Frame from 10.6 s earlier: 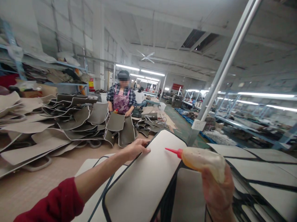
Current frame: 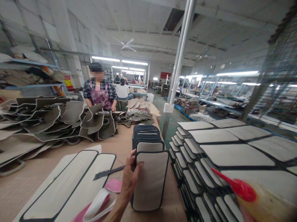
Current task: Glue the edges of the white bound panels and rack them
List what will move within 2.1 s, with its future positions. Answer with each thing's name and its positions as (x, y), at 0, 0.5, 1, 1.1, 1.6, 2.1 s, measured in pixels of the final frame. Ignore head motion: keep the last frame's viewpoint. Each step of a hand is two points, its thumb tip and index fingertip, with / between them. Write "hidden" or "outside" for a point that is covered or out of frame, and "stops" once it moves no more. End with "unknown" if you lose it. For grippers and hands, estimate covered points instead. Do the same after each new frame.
glue squeeze bottle with red nozzle: hidden hidden (188, 158) (182, 157) (167, 158) (172, 162)
white panel with dark binding: (150, 181) (139, 205) (100, 192) (97, 191) (84, 188) (81, 191)
left hand: (139, 161)/(136, 153) (145, 180)/(149, 177) (124, 189)/(131, 191) (120, 189)/(128, 192) (105, 196)/(114, 198) (102, 199)/(114, 198)

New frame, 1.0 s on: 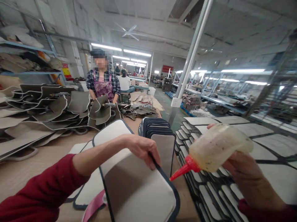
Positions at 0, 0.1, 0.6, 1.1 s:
glue squeeze bottle with red nozzle: (214, 149) (209, 147) (198, 148) (202, 151)
white panel with dark binding: (132, 176) (130, 174) (121, 172) (119, 174)
left hand: (156, 174)/(160, 176) (153, 174)/(157, 177) (143, 179)/(150, 181) (143, 181)/(150, 181)
right hand: (223, 149)/(214, 129) (216, 147)/(207, 128) (204, 147)/(194, 126) (208, 146)/(196, 127)

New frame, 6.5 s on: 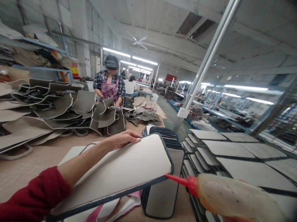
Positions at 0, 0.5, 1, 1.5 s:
glue squeeze bottle with red nozzle: (230, 197) (227, 194) (224, 191) (221, 188)
left hand: (142, 142)/(146, 142) (142, 142)/(145, 143) (141, 143)/(140, 143) (139, 142)/(139, 142)

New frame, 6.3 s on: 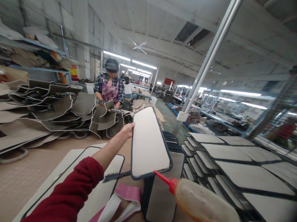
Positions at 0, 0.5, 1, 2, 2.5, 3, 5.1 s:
glue squeeze bottle with red nozzle: hidden hidden hidden (209, 197) (211, 188) (214, 181) (194, 190)
white panel with dark binding: (149, 142) (144, 158) (137, 168) (135, 172) (136, 169) (140, 170) (168, 157)
left hand: (139, 123)/(137, 123) (146, 122)/(141, 124) (149, 136)/(147, 134) (147, 132)/(144, 132) (147, 130)/(144, 130) (149, 130)/(145, 130) (141, 174)/(146, 170)

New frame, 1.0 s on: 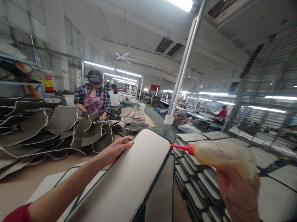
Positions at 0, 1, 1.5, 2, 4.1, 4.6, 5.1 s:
glue squeeze bottle with red nozzle: hidden (193, 189) (195, 181) (196, 175) (185, 188) hidden hidden
white panel with dark binding: (128, 179) (127, 184) (128, 181) (132, 181) (159, 161) (156, 166) (139, 170)
left hand: (137, 143)/(135, 142) (136, 140)/(132, 141) (136, 137)/(133, 138) (137, 138)/(134, 139) (134, 185)/(138, 179) (162, 155)/(163, 144) (152, 156)/(155, 144)

